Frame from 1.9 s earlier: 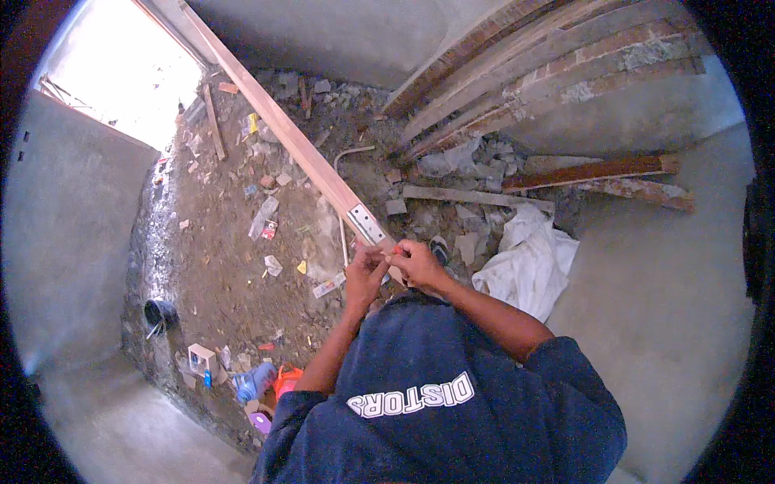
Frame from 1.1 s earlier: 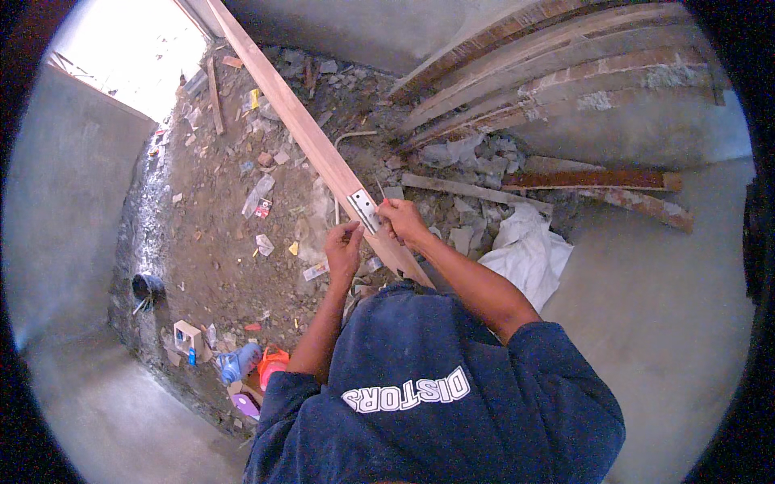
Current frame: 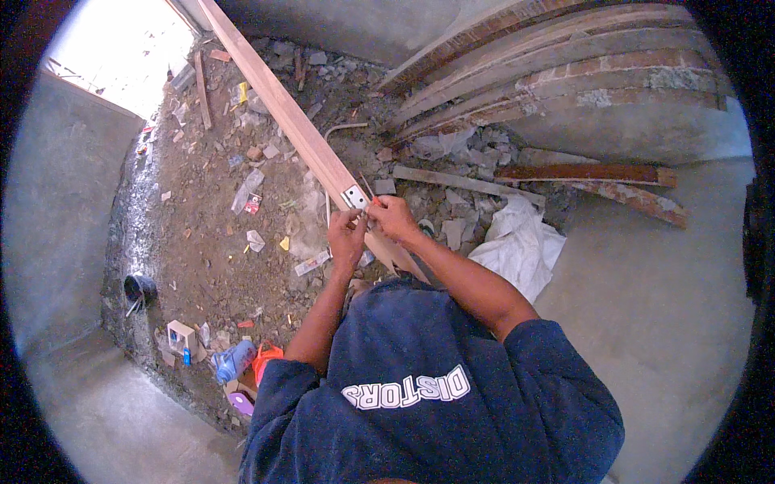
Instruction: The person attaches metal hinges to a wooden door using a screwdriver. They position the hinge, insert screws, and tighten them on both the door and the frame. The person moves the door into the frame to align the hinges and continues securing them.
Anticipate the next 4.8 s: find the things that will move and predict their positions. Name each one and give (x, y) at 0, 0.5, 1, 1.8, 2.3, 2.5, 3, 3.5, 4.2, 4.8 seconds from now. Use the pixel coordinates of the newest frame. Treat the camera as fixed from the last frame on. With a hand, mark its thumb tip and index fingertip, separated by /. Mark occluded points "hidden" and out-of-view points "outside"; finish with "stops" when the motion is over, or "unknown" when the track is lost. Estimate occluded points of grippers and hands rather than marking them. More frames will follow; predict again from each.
orange-handled screwdriver: (374, 200) (373, 201) (373, 203) (373, 202) (373, 202) (372, 203) (389, 190) (397, 197) (391, 202) (401, 196)
right hand: (367, 210)/(370, 215) (365, 209)/(370, 211) (365, 210)/(370, 214) (365, 209)/(372, 216) (365, 210)/(371, 214) (366, 213)/(372, 216) (381, 198)/(379, 202) (375, 204)/(380, 191) (368, 211)/(371, 199) (374, 201)/(378, 191)

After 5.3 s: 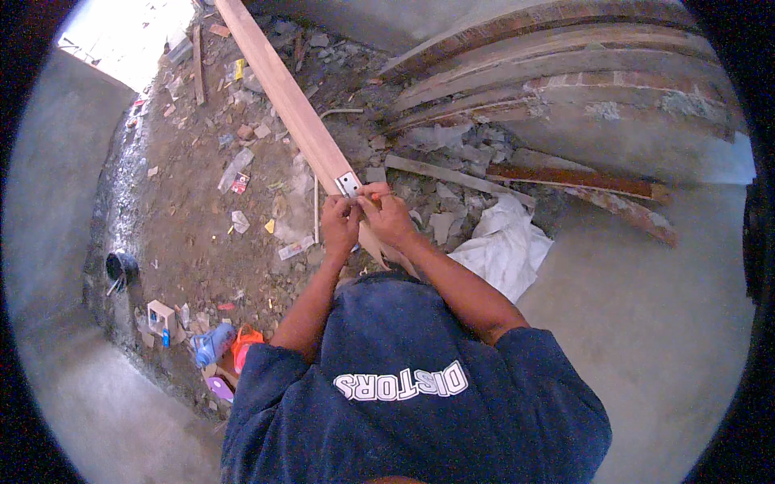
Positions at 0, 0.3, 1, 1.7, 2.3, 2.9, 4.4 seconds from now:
orange-handled screwdriver: (385, 195) (416, 187) (390, 212) (398, 163) (379, 175) (369, 159) (379, 195)
right hand: (366, 198)/(367, 189) (395, 191)/(396, 185) (374, 216)/(376, 203) (375, 172)/(381, 168) (362, 186)/(371, 184) (350, 171)/(366, 173) (400, 206)/(382, 192)

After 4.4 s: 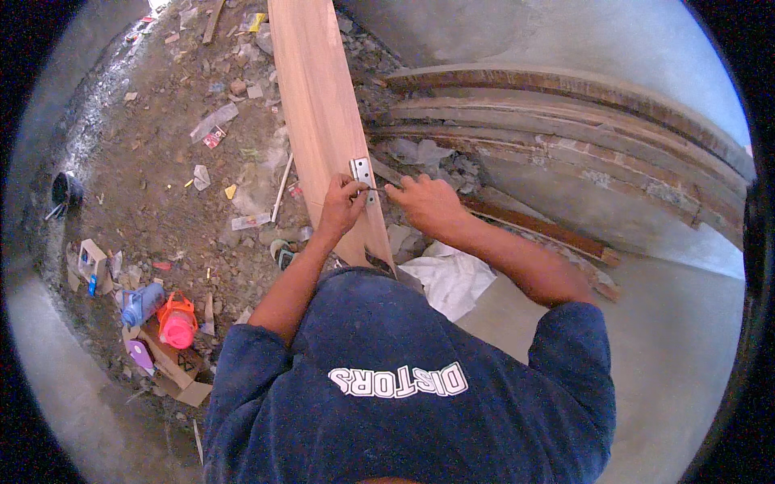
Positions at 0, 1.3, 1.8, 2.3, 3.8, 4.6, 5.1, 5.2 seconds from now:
orange-handled screwdriver: (387, 189) (388, 188) (384, 189) (382, 189) (373, 181) (378, 185) stops
left hand: (363, 193)/(363, 187) (374, 196)/(369, 183) (374, 198)/(370, 186) (370, 212)/(362, 204) (360, 192)/(361, 186) (356, 193)/(355, 187) (358, 198)/(348, 187) (357, 196)/(348, 189)
right hand: (405, 205)/(390, 187) (402, 199)/(404, 192) (399, 197)/(403, 194) (400, 204)/(403, 198) (387, 198)/(387, 193) (365, 192)/(373, 191) (363, 190)/(364, 192) (364, 190)/(365, 191)

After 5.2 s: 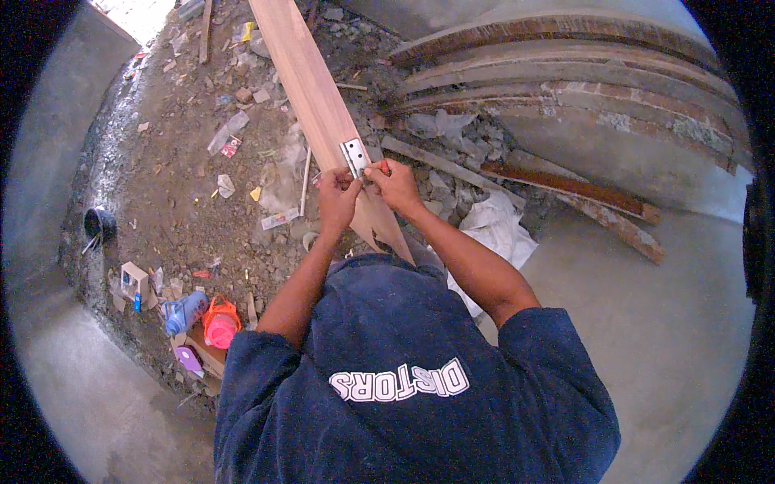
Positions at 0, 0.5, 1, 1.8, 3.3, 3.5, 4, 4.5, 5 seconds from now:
orange-handled screwdriver: (384, 166) (384, 165) (381, 164) (380, 162) (409, 171) (407, 155) (386, 169) (392, 170) (394, 175)
right hand: (368, 171)/(370, 172) (368, 172)/(371, 172) (366, 173)/(370, 175) (363, 176)/(370, 178) (404, 158)/(394, 163) (392, 157)/(388, 157) (366, 170)/(373, 156) stops

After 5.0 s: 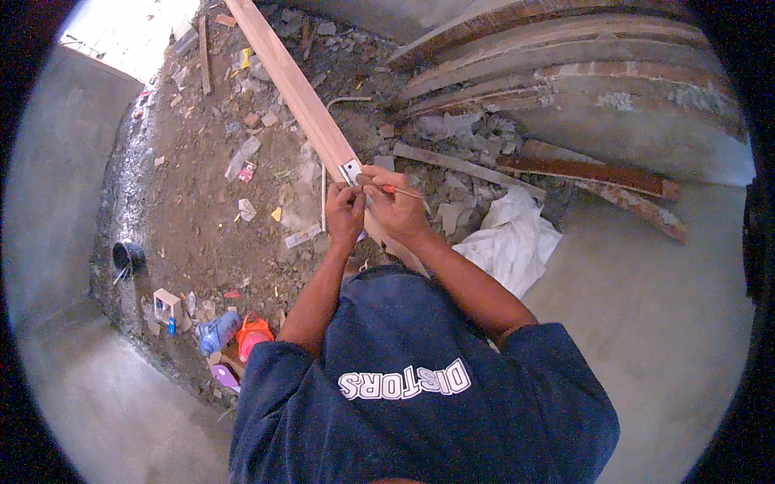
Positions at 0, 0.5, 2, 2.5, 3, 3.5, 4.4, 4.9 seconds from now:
orange-handled screwdriver: (392, 190) (386, 189) (385, 182) (377, 181) (383, 177) (385, 174) (378, 183) (374, 183)
left hand: (361, 194)/(358, 191) (361, 192)/(358, 189) (370, 189)/(367, 184) (376, 189)/(372, 183) (378, 187)/(374, 181) (381, 187)/(373, 177) (375, 193)/(368, 184) (370, 192)/(368, 183)
right hand: (367, 189)/(372, 178) (369, 186)/(371, 177) (407, 192)/(395, 182) (401, 184)/(399, 178) (387, 180)/(400, 170) (384, 183)/(407, 169) (398, 188)/(396, 180) (396, 189)/(396, 187)

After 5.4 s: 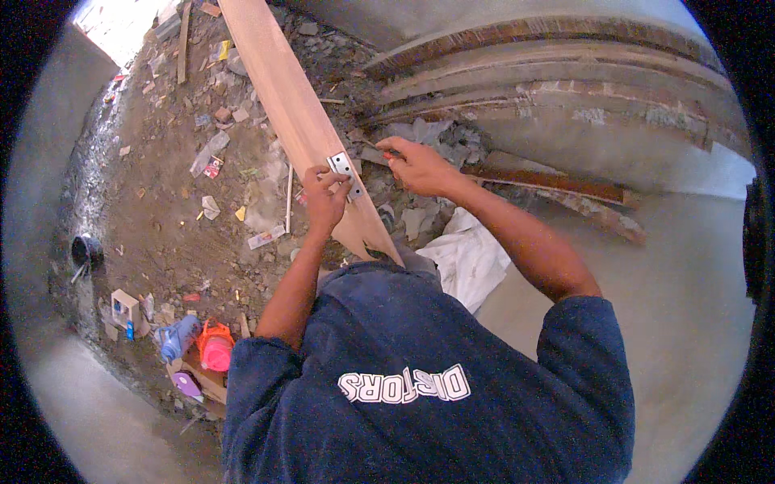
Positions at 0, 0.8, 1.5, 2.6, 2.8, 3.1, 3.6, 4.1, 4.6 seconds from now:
orange-handled screwdriver: (387, 150) (367, 189) (369, 176) stops
left hand: (347, 184)/(344, 179) (346, 198)/(344, 194) (331, 198)/(328, 190) (340, 195)/(337, 185) stops
right hand: (391, 163)/(381, 150) (351, 197)/(354, 197) (352, 183)/(354, 187) stops

